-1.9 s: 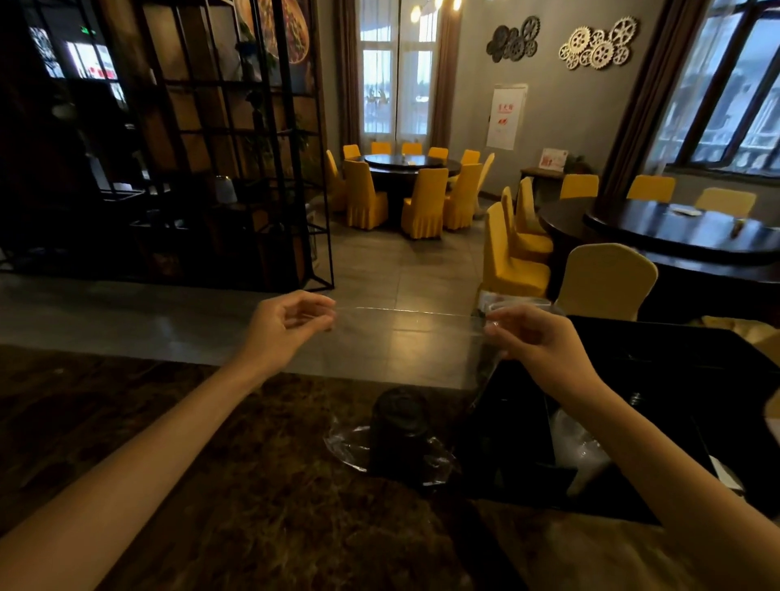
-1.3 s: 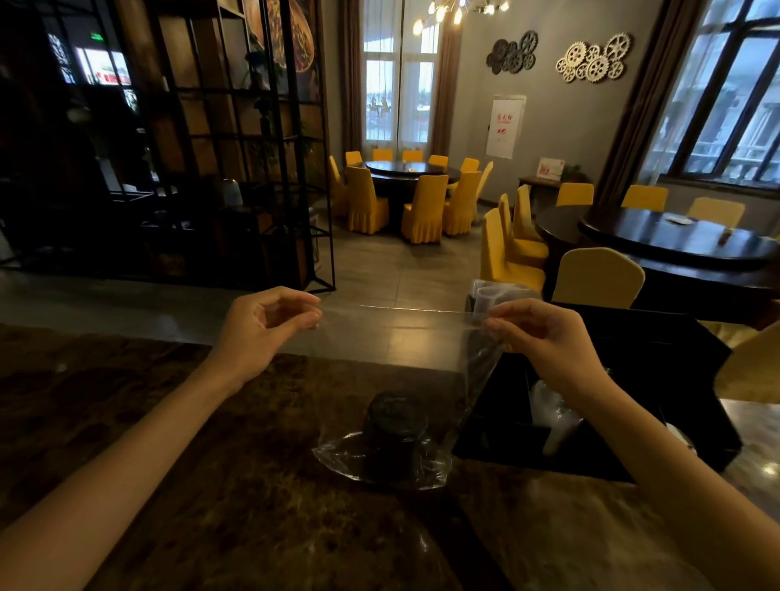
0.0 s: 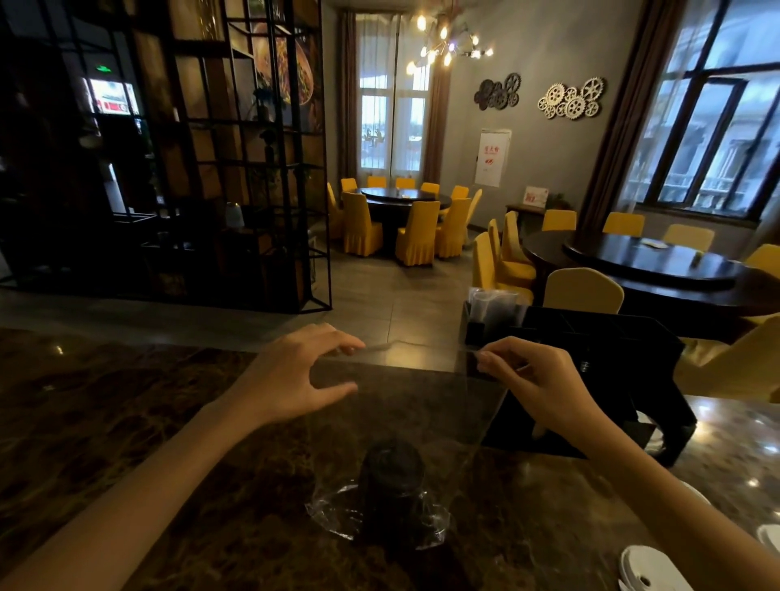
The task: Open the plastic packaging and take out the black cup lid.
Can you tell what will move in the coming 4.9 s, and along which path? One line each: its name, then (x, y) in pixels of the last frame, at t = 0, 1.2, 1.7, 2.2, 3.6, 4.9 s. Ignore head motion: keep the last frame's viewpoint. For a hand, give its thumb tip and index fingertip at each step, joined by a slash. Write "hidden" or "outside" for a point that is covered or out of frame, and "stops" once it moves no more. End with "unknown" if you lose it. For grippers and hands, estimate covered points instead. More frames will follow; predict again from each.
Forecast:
clear plastic bag: (390, 439) (393, 458) (385, 496) (388, 511) (384, 528) (379, 559)
left hand: (357, 387)/(365, 345) (373, 422)/(388, 366) (368, 455)/(390, 437) (371, 485)/(396, 461) (361, 466)/(378, 428) (375, 558)/(375, 483)
right hand: (486, 359)/(478, 353) (438, 428)/(426, 358) (415, 484)/(395, 423) (413, 482)/(392, 453) (394, 516)/(395, 429) (388, 534)/(403, 428)

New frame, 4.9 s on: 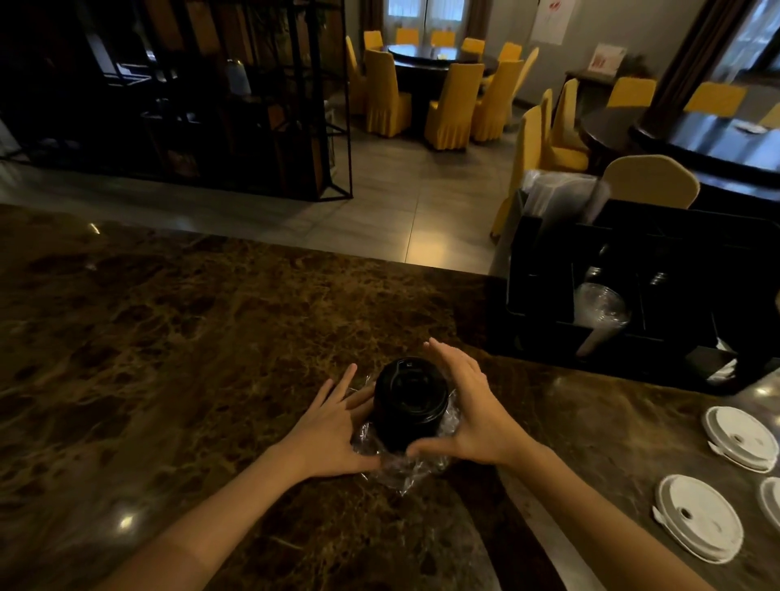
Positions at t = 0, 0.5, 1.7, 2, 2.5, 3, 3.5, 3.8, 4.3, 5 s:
clear plastic bag: (396, 467) (396, 465) (383, 460) (383, 457) (380, 451) (392, 461) (392, 461) (392, 461) (392, 461) (391, 474)
stack of black cup lids: (409, 402) (413, 403) (418, 405) (419, 403) (421, 392) (413, 396) (409, 401) (414, 404) (410, 411) (420, 439)
left hand: (391, 464)/(394, 390) (394, 466)/(394, 384) (383, 450)/(378, 389) (371, 425)/(383, 420) (375, 363)/(393, 384) (394, 362)/(401, 362) (395, 371)/(404, 379) (400, 366)/(404, 363) (400, 388)/(388, 380) (415, 440)/(401, 407)
right hand: (407, 449)/(429, 338) (405, 455)/(415, 364) (404, 449)/(415, 381) (402, 447)/(414, 380) (405, 441)/(417, 371) (402, 445)/(411, 357) (402, 454)/(411, 357) (405, 452)/(414, 367) (421, 461)/(426, 380) (437, 472)/(414, 386)

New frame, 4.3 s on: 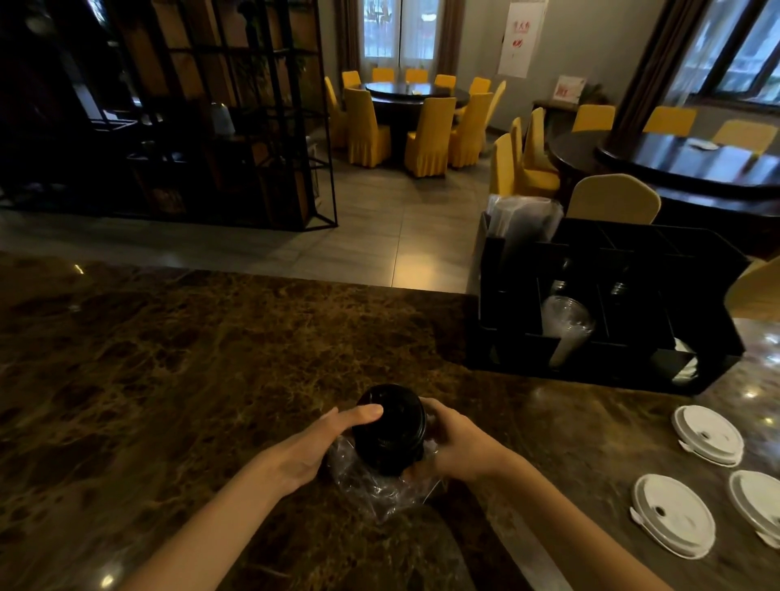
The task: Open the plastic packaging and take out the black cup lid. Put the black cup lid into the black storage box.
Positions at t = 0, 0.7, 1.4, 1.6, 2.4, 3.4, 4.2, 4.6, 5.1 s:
clear plastic bag: (380, 485) (370, 491) (399, 396) stops
stack of black cup lids: (390, 428) (399, 455) (398, 449) (396, 434) (390, 392) (555, 255) (545, 275) (539, 277) (531, 286)
left hand: (377, 405)/(371, 401) (394, 455)/(383, 426) (388, 471)/(377, 427) (388, 450)/(378, 417) (379, 378)/(370, 390) (483, 242)/(510, 273) (493, 313)/(509, 317) (497, 320)/(511, 325) (496, 320)/(501, 335)
right hand: (405, 478)/(408, 398) (415, 485)/(394, 404) (398, 457)/(386, 396) (395, 436)/(387, 382) (395, 383)/(392, 341) (591, 230)/(563, 227) (554, 243)/(543, 253) (548, 244)/(542, 238) (539, 259)/(531, 249)

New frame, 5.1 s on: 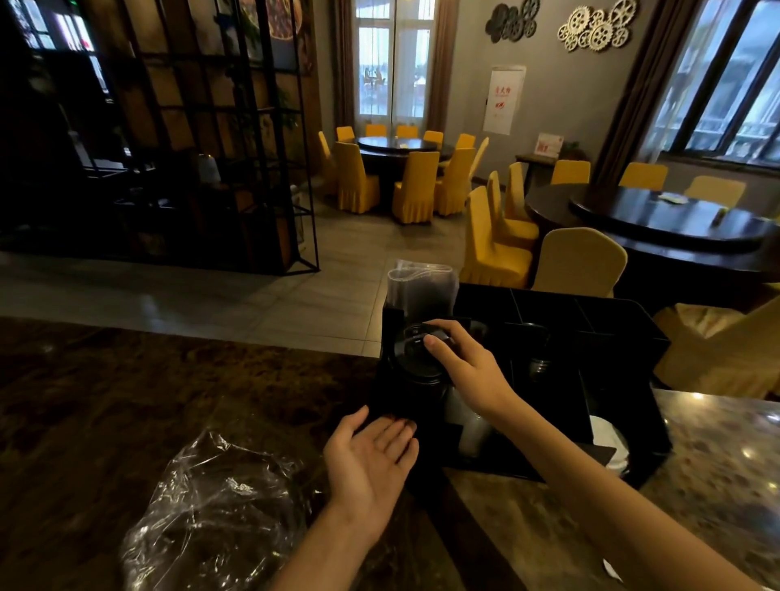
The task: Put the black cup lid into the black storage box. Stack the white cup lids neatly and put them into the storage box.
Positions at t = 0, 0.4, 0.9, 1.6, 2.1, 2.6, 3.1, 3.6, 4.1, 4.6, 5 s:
stack of black cup lids: (419, 368) (412, 373) (406, 383) stops
left hand: (372, 411)/(396, 421) (348, 421)/(386, 434) (335, 428)/(388, 441) (331, 430)/(376, 453) (333, 422)/(380, 444) (335, 405)/(367, 425) (330, 380)/(342, 351) (469, 514)/(473, 437) outside/(574, 575) outside outside
right hand: (427, 338)/(422, 325) (419, 348)/(415, 332) (416, 371)/(417, 351) (409, 387)/(410, 369) (409, 408)/(408, 382) (411, 406)/(408, 372) (352, 446)/(355, 390) (446, 546)/(453, 467) outside outside outside

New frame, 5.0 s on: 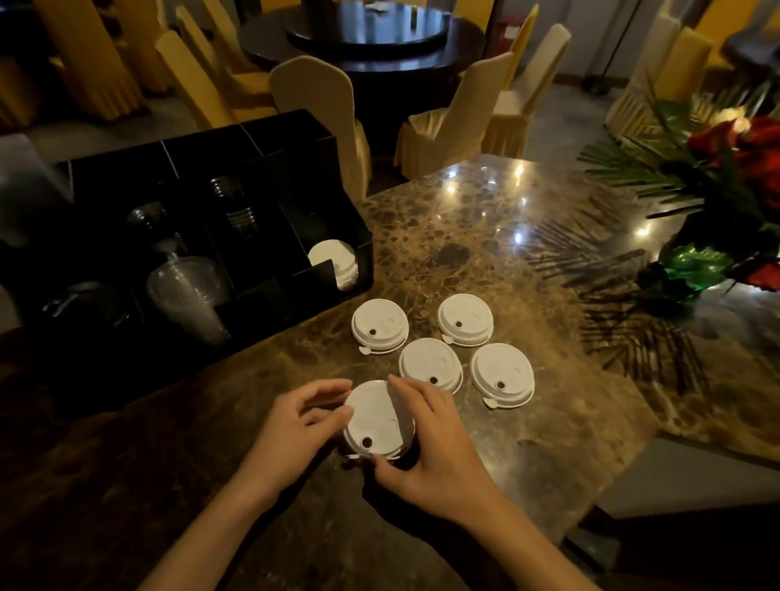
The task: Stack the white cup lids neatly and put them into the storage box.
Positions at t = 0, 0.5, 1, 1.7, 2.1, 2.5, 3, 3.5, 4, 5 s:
white cup lid: (378, 419) (425, 382) (434, 356) (419, 379) (421, 379) (436, 357) (452, 319) (448, 334) (477, 327) (482, 379)
white cup lid: (430, 364) (430, 364) (430, 364) (432, 382) (431, 383) (451, 367) hidden hidden hidden hidden
white cup lid: (466, 319) (466, 319) (466, 319) (466, 319) (466, 319) (466, 319) (466, 319) (459, 339) (494, 340) hidden
white cup lid: (502, 374) (502, 374) (502, 374) (502, 374) (502, 374) (502, 374) (502, 374) (502, 374) (502, 374) (502, 397)
left hand: (351, 411)/(352, 384) (384, 416)/(387, 359) (436, 376)/(429, 310) (425, 387)/(418, 330) (424, 384)/(418, 331) (440, 365)/(431, 307) (462, 322)/(461, 270) (453, 334)/(457, 287) (486, 333)/(492, 273) (495, 392)/(500, 334)
right hand: (372, 460)/(386, 377) (391, 444)/(419, 355) (443, 381)/(444, 306) (429, 396)/(424, 335) (425, 397)/(421, 342) (443, 380)/(446, 323) (455, 326)/(473, 282) (450, 340)/(467, 293) (486, 342)/(502, 290) (492, 396)/(510, 332)

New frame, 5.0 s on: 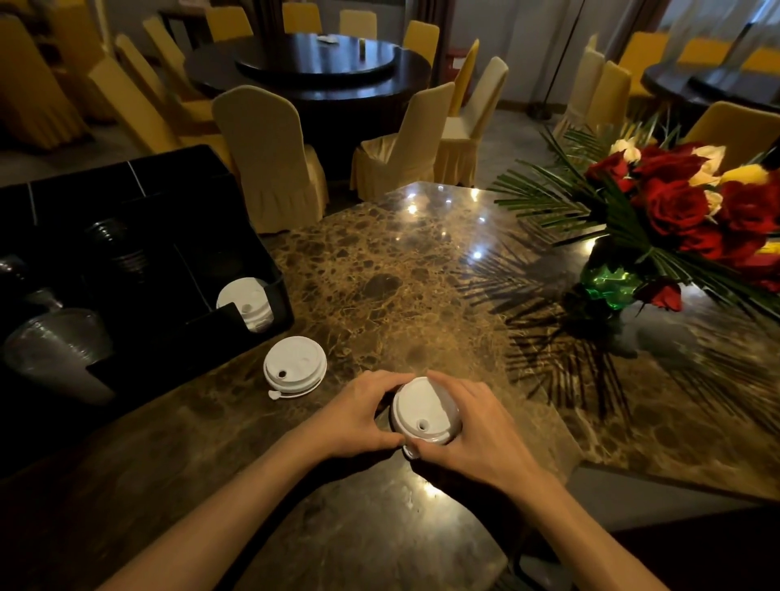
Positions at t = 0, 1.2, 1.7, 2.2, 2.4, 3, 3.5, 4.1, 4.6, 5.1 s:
white cup lid: (424, 411) (285, 354) (294, 359) (265, 352) (250, 357) (245, 414) (221, 431) (225, 429) (234, 425) (229, 436)
left hand: (413, 435)/(419, 370) (274, 381)/(265, 326) (274, 381)/(273, 338) (231, 359)/(251, 330) (217, 363)/(242, 329) (219, 409)/(257, 376) (189, 417)/(244, 393) (200, 417)/(241, 386) (200, 403)/(247, 382) (210, 428)/(241, 382)
right hand: (407, 442)/(428, 369) (264, 388)/(291, 320) (274, 392)/(297, 332) (240, 396)/(260, 322) (227, 402)/(242, 325) (220, 514)/(196, 345) (217, 433)/(190, 371) (190, 497)/(174, 377) (228, 452)/(194, 363) (231, 496)/(177, 380)

